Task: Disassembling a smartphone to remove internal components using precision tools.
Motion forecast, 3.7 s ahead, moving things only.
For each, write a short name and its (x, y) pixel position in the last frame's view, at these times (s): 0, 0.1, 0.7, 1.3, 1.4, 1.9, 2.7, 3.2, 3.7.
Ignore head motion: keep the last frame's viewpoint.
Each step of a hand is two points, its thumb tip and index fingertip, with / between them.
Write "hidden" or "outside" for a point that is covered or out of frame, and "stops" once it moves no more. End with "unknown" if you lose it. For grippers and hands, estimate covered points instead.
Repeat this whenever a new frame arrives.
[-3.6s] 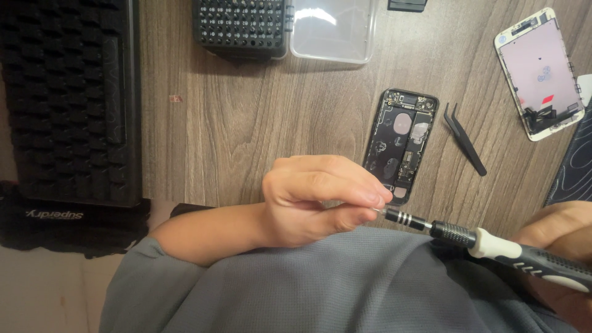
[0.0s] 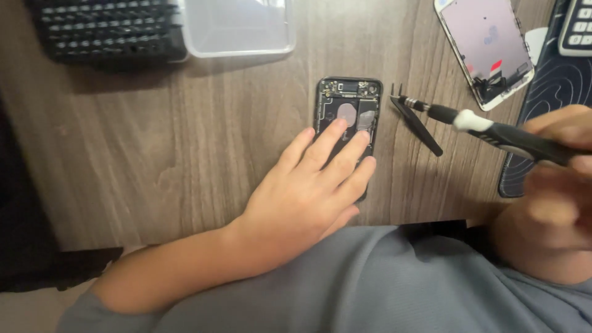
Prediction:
black and white precision screwdriver: (488, 130) (476, 130) (463, 131) (458, 132) (464, 132) (497, 125) (378, 190) (359, 194) (309, 185)
left hand: (353, 204)/(368, 162) (353, 211)/(378, 162) (356, 206)/(374, 149) (355, 206)/(374, 150) (357, 207)/(373, 151) (355, 207)/(370, 159) (367, 229)/(373, 209) (368, 229)/(351, 213) (322, 203)/(292, 207)
right hand: (566, 156)/(550, 172) (528, 189)/(555, 164) (512, 165)/(531, 168) (501, 165)/(528, 170) (512, 180)/(537, 171) (569, 181)/(583, 163) (387, 254)/(401, 250) (356, 248)/(345, 244) (390, 212)/(390, 207)

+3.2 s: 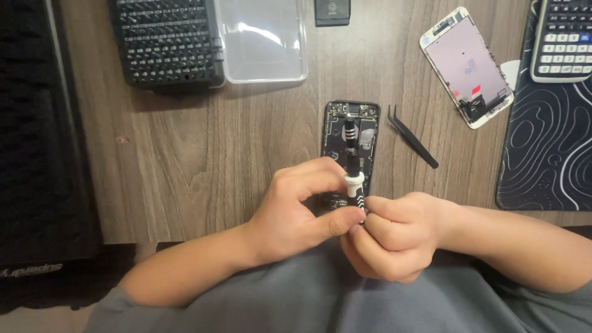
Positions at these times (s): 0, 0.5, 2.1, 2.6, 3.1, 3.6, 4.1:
black and white precision screwdriver: (355, 188) (312, 176) (283, 156) (285, 155) (284, 154) stops
black curved tweezers: (412, 139) (412, 139) hidden outside outside (421, 94) (420, 106)
left hand: (361, 212)/(348, 203) (322, 191)/(298, 194) (289, 160)/(266, 166) (291, 159)/(267, 164) (290, 159)/(266, 164) (292, 158)/(265, 159) (293, 157)/(262, 158)
right hand: (354, 236)/(345, 235) (384, 207)/(383, 202) outside outside outside/(492, 3) (428, 93)/(421, 96) (423, 100)/(431, 114)

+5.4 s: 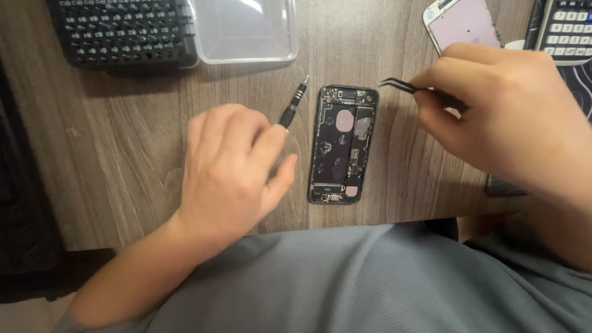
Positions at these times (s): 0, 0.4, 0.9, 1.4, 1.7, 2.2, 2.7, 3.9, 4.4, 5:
black curved tweezers: (428, 94) (426, 116) (433, 112) (441, 82) (435, 88) (438, 112) (438, 120) (440, 120) stops
left hand: (290, 150)/(275, 144) (354, 192)/(353, 189) (348, 186)/(340, 191) (354, 183)/(347, 187) (336, 179)/(327, 199) (334, 176)/(328, 187) (335, 167)/(330, 183) (335, 168)/(329, 185) (334, 168)/(329, 185) (349, 166)/(359, 166)
right hand: (428, 86)/(428, 94) (426, 108)/(420, 103) (436, 108)/(433, 102) (463, 65)/(441, 75) (451, 83)/(423, 90) (443, 109)/(419, 118) (425, 116)/(414, 130) (422, 131)/(408, 138) (417, 129)/(409, 139) (412, 128)/(407, 138)

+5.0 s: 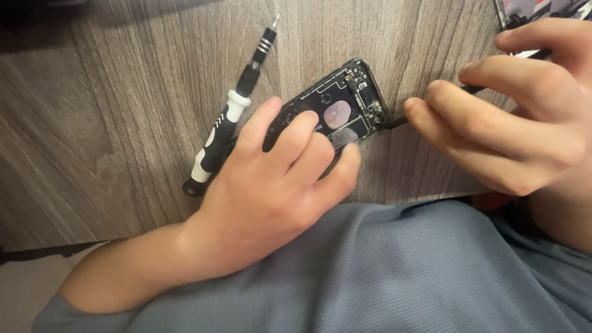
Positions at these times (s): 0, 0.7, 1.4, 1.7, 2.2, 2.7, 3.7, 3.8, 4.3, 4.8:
black curved tweezers: (469, 89) (494, 86) (482, 87) (488, 86) (485, 90) (480, 93) (490, 99) (493, 99) (475, 101) (479, 102)
left hand: (329, 154)/(344, 151) (341, 147)/(372, 130) (342, 143)/(372, 130) (342, 129)/(371, 130) (342, 129)/(371, 130) (342, 129)/(371, 130) (336, 140)/(370, 132) (336, 141)/(370, 131) (337, 140)/(370, 133) (334, 127)/(349, 134)
right hand: (423, 94)/(414, 109) (451, 99)/(433, 104) (437, 96)/(426, 107) (445, 101)/(431, 102) (446, 100)/(428, 107) (438, 100)/(429, 113) (449, 121)/(432, 115) (454, 119)/(428, 110) (429, 104)/(428, 121) (435, 104)/(432, 120)

